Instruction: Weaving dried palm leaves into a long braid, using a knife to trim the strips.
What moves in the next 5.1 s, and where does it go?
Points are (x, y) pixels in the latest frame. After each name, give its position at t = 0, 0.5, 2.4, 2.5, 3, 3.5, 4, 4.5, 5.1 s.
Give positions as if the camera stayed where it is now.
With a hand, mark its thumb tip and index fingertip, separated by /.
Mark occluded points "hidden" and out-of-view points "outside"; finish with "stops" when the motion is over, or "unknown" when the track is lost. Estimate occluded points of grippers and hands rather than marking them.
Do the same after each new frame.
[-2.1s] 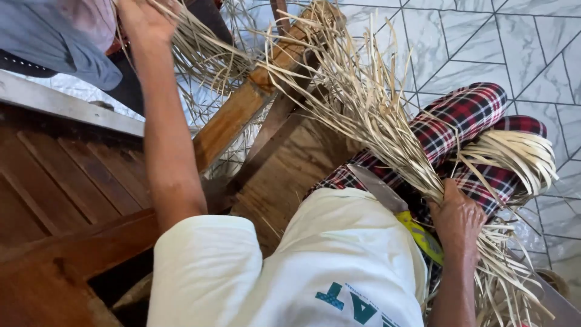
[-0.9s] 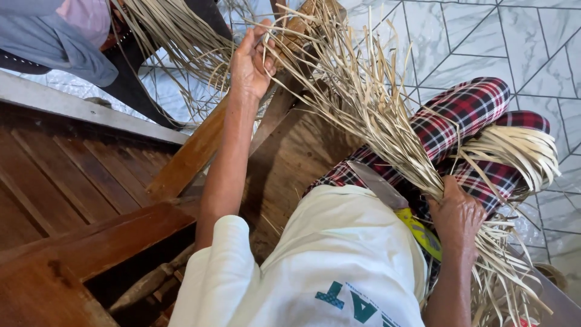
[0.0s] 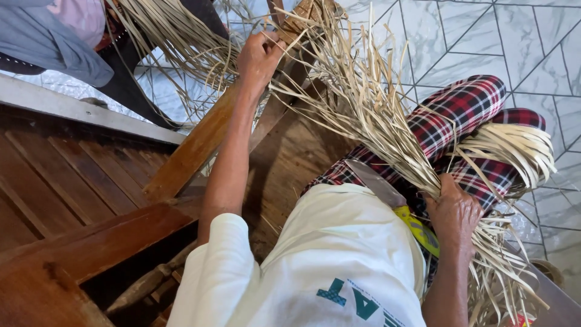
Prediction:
left hand: (281, 47)/(278, 43) (302, 37)/(283, 28) (49, 6)/outside (83, 17)/(109, 0) (319, 68)/(324, 73) (336, 91)/(332, 99) (340, 82)/(338, 86) (104, 2)/outside (271, 49)/(278, 53)
right hand: (425, 197)/(443, 193) (424, 199)/(439, 192) (437, 194)/(449, 183) (435, 196)/(446, 181) (436, 196)/(448, 187) (433, 195)/(447, 186) stops

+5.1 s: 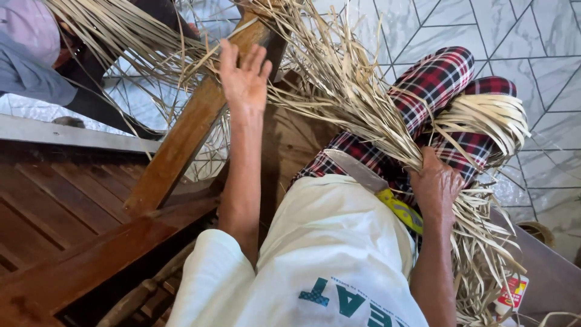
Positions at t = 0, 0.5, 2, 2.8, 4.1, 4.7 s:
left hand: (223, 45)/(237, 47) (291, 92)/(290, 93) (302, 48)/(303, 57) (133, 21)/(152, 19) (80, 37)/outside (200, 31)/(201, 27)
right hand: (410, 173)/(422, 161) (410, 173)/(421, 159) (405, 171)/(421, 168) (410, 172)/(421, 159) (403, 172)/(419, 150) (407, 173)/(420, 149)

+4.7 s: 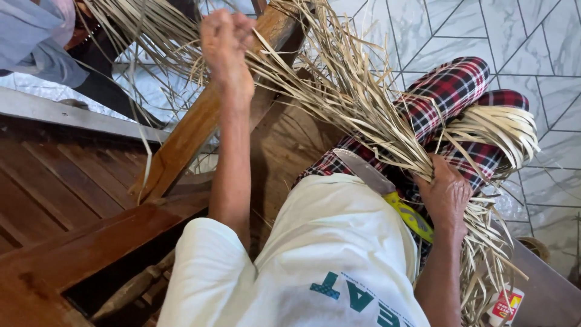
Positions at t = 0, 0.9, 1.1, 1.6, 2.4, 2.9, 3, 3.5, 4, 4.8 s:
knife with yellow-green handle: (390, 193) (390, 193) (390, 193) (390, 193) (390, 193) (390, 193) (390, 193) (423, 216) (451, 221) (459, 210)
tied bundle of dried palm strips: (398, 144) (397, 145) (395, 146) (396, 146) (393, 141) (402, 154) (415, 165) stops
single dried palm strip: hidden (283, 72) (287, 74) (293, 70) outside (373, 75) (414, 106) (415, 123) (380, 77) (451, 138)
left hand: (227, 19)/(228, 15) (293, 75)/(281, 88) (287, 71)/(281, 75) (290, 66)/(288, 64) outside (380, 79)/(380, 73) (428, 106)/(433, 103) (417, 123)/(422, 123) (374, 77)/(377, 75) (455, 139)/(451, 137)
right hand: (416, 178)/(431, 155) (412, 178)/(427, 161) (413, 179)/(426, 160) (412, 178)/(428, 157) (419, 178)/(433, 169) (425, 185)/(440, 172) (398, 203)/(399, 206) (389, 188)/(391, 189) (412, 202)/(415, 207) (461, 212)/(458, 204)

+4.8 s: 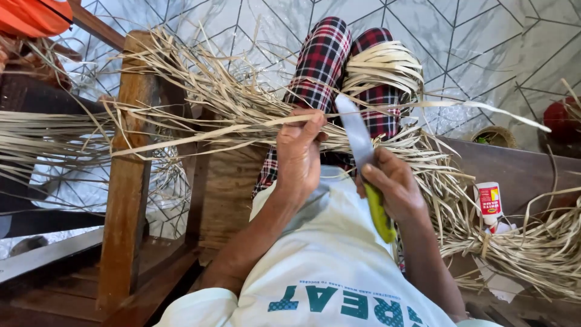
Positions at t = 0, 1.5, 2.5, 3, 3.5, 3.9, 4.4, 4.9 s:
knife with yellow-green handle: (367, 168) (350, 129) (351, 134) (346, 137) (383, 159) (480, 169) (356, 169) (352, 157)
single dried palm strip: (313, 116) (321, 132) (330, 131) (330, 136) (296, 130) (300, 133) (288, 138) (339, 150)
left hand: (316, 116)/(313, 115) (322, 127)/(319, 119) (322, 128)/(321, 128) (330, 132)/(326, 138) (229, 122)/(224, 128) (122, 107)/(120, 111) (324, 122)/(321, 123) (336, 160)/(341, 162)
right hand: (366, 170)/(363, 164) (341, 137)/(348, 125) (338, 148)/(343, 131) (338, 135)/(341, 133) (382, 133)/(384, 141) (488, 152)/(480, 160) (352, 170)/(344, 163) (349, 138)/(343, 149)

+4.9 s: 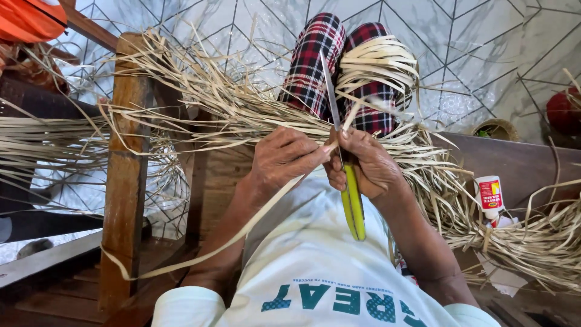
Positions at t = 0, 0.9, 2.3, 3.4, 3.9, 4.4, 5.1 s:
knife with yellow-green handle: (343, 153) (516, 174) (412, 143) (365, 137) (504, 165) (338, 161) (379, 144)
single dried palm strip: (329, 145) (342, 141) (218, 130) (299, 129) (146, 98) (285, 106) (303, 125)
left hand: (324, 156)/(329, 157) (152, 117)/(149, 133) (10, 132)/(13, 143) (247, 115)/(270, 130) (84, 121)/(106, 122) (221, 114)/(248, 119) (238, 115)/(262, 122)
right hand: (340, 133)/(334, 144) (565, 167)/(527, 150) (409, 129)/(405, 138) (355, 130)/(352, 135) (538, 143)/(507, 158) (327, 167)/(332, 161) (377, 129)/(375, 133)

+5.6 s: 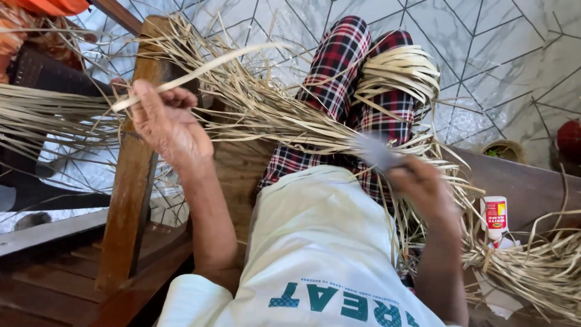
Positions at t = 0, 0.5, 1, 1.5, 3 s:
knife with yellow-green handle: (395, 165) (325, 183) stops
single dried palm strip: (186, 78) (225, 94) (353, 161) (322, 129) (305, 136)
left hand: (137, 89)/(157, 93) (279, 109)/(277, 124) (347, 172)/(352, 160) (188, 112)/(184, 135) (244, 99)/(265, 95)
right hand: (380, 173)/(386, 168) (365, 170)/(365, 171) (389, 143)/(378, 153) (506, 136)/(501, 138) (389, 183)/(381, 186)

